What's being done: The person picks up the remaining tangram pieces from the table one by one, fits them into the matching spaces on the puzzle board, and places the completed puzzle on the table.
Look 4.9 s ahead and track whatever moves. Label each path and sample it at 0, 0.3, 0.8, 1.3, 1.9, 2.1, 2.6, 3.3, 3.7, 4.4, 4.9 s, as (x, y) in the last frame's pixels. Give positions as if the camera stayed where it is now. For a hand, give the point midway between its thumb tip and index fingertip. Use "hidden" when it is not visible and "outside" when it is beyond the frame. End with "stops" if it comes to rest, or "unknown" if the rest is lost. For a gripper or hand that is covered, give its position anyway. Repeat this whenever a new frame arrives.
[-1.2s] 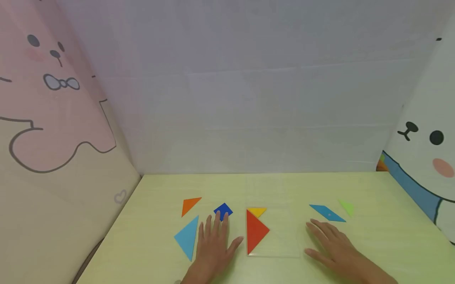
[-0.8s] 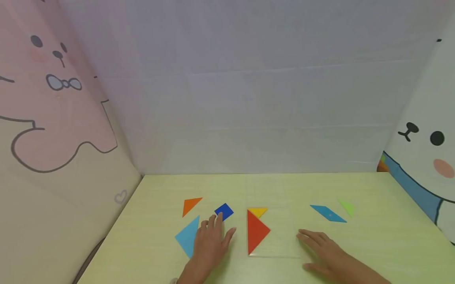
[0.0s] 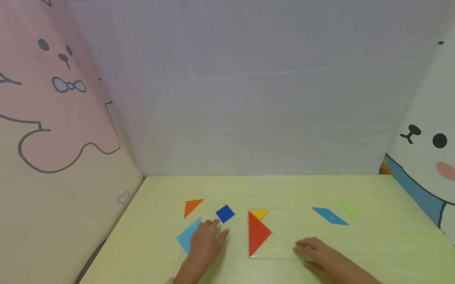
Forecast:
large light blue triangle: (187, 237) (187, 237) (187, 237) (191, 235) (195, 234) (194, 234) (192, 236) (191, 237) (191, 237) (192, 237) (195, 233)
left hand: (223, 228) (222, 228) (216, 227) (205, 227) (195, 233) (194, 236) (190, 237) (189, 237) (189, 236) (188, 229) (192, 224)

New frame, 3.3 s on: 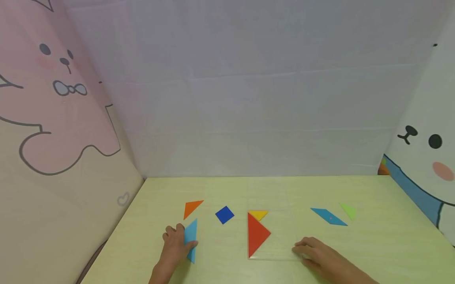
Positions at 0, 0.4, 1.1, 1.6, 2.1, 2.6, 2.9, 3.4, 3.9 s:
large light blue triangle: (191, 237) (191, 238) (192, 237) (195, 233) (203, 228) (212, 225) (217, 224) (226, 223) (237, 223)
left hand: (189, 238) (189, 237) (188, 230) (191, 225) (200, 220) (209, 218) (214, 218) (223, 218) (234, 219)

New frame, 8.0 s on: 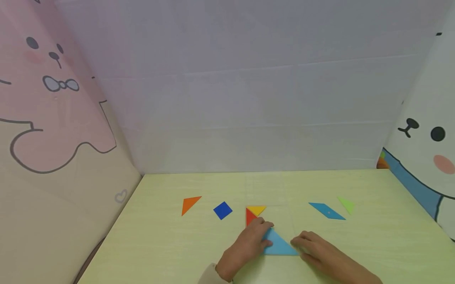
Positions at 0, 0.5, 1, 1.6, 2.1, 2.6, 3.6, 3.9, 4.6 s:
left hand: (272, 236) (271, 238) (272, 244) (274, 252) (271, 252) stops
right hand: (293, 253) (294, 253) (294, 253) (294, 253) (294, 254) (293, 253) (295, 234) (301, 225) (317, 213)

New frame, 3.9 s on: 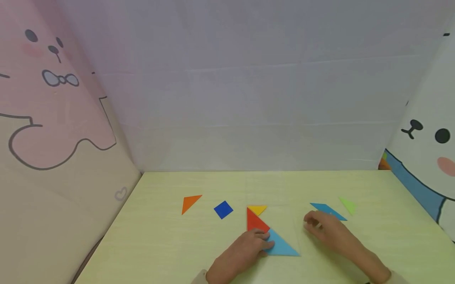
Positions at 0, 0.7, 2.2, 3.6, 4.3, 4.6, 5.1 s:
right hand: (302, 226) (318, 213) (327, 211) (328, 211) (328, 212) (329, 213) (325, 211)

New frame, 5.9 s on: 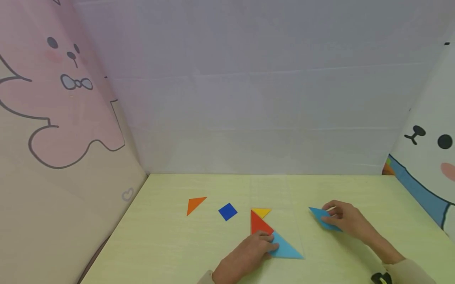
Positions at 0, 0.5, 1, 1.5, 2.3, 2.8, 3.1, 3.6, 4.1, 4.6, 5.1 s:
blue parallelogram: (323, 219) (317, 220) (311, 223) (306, 226) (299, 231) (296, 235) stops
right hand: (321, 215) (316, 217) (309, 220) (303, 223) (296, 229) (293, 234) (294, 235) (296, 238) stops

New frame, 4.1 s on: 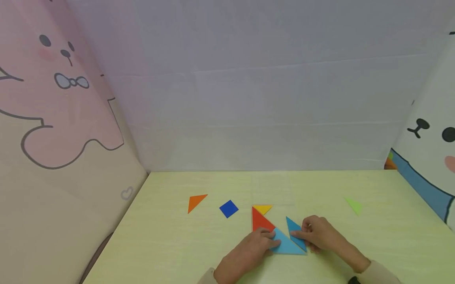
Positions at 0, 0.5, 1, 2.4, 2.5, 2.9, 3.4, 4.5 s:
left hand: (276, 249) (276, 249) (276, 249) (276, 249) (276, 249) (275, 248) (269, 236) (240, 212)
right hand: (296, 236) (297, 237) (297, 237) (293, 243) stops

